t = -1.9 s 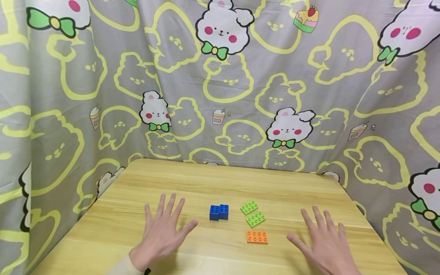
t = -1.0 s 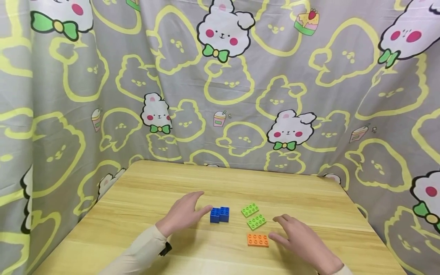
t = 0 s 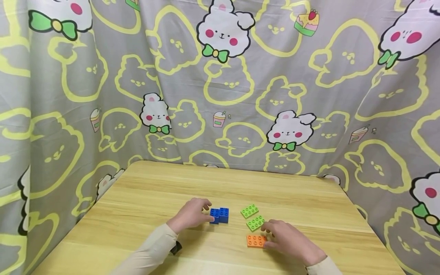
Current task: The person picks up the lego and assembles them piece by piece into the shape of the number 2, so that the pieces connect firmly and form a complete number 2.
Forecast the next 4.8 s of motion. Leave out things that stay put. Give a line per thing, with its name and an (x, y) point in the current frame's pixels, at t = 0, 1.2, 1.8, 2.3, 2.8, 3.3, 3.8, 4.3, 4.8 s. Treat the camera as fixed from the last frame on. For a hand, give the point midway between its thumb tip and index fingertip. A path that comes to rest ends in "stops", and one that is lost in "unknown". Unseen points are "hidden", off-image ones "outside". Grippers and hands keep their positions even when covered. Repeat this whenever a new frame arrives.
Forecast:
blue square lego brick: (214, 216) (215, 217) (215, 218) (220, 223) (226, 229) (230, 232) (233, 236) (235, 240) (237, 242)
orange lego plate: (257, 241) (255, 240) (251, 240) (249, 242) (246, 244) (244, 245) (242, 246) stops
left hand: (213, 215) (214, 218) (214, 220) (219, 225) (226, 230) (230, 234) (232, 237) (234, 242) (237, 243)
right hand: (263, 242) (258, 244) (254, 244) (252, 247) (249, 248) (248, 250) (246, 250) stops

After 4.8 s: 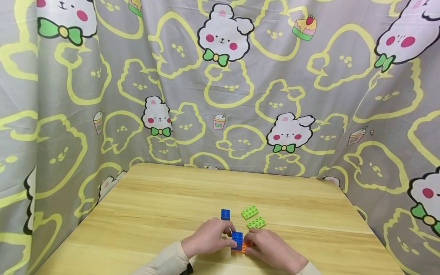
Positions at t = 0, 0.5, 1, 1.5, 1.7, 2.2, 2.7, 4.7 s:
right hand: (245, 251) (245, 252) (244, 252) (240, 241) (239, 242) (237, 240) (239, 242) (239, 244)

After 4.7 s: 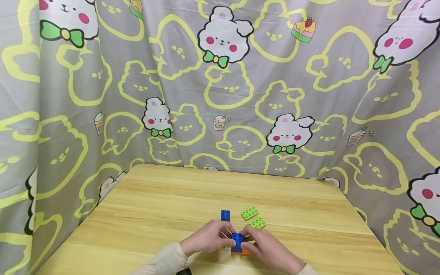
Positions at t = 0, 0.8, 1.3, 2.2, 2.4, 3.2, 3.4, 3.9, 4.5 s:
right hand: (239, 244) (239, 245) (240, 245) (239, 246) (239, 245) (244, 224) (249, 219) (254, 223) (255, 229)

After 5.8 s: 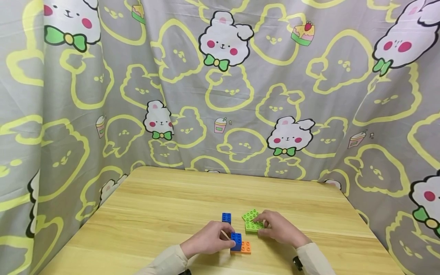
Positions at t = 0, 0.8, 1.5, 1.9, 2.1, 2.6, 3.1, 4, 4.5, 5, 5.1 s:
green lego plate: (254, 226) (252, 222) (250, 224) (245, 226) (244, 228) (242, 232) (241, 234) stops
left hand: (237, 243) (235, 233) (238, 226) (238, 228) (238, 230) (236, 238) stops
right hand: (256, 230) (254, 225) (251, 228) (248, 231) (246, 232) (243, 236) (242, 238) stops

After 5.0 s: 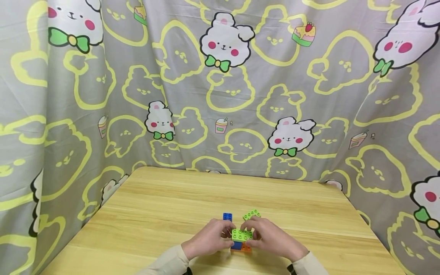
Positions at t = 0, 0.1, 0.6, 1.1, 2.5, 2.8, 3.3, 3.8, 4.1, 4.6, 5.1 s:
right hand: (242, 240) (243, 240) (238, 237) (237, 238) (237, 238) (237, 238) (237, 237) (236, 238) (236, 236) (239, 216) (235, 216)

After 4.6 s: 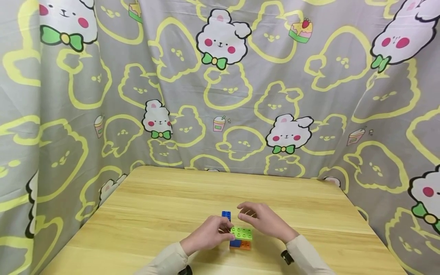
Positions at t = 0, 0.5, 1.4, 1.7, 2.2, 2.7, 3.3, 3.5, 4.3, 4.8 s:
blue square lego brick: (226, 215) (226, 215) (226, 215) (226, 215) (228, 214) (238, 206) (246, 208) (248, 211) (249, 223) (248, 228)
right hand: (238, 215) (234, 214) (227, 218) (226, 219) (228, 216) (238, 206) (247, 206) (249, 209) (250, 221) (248, 226)

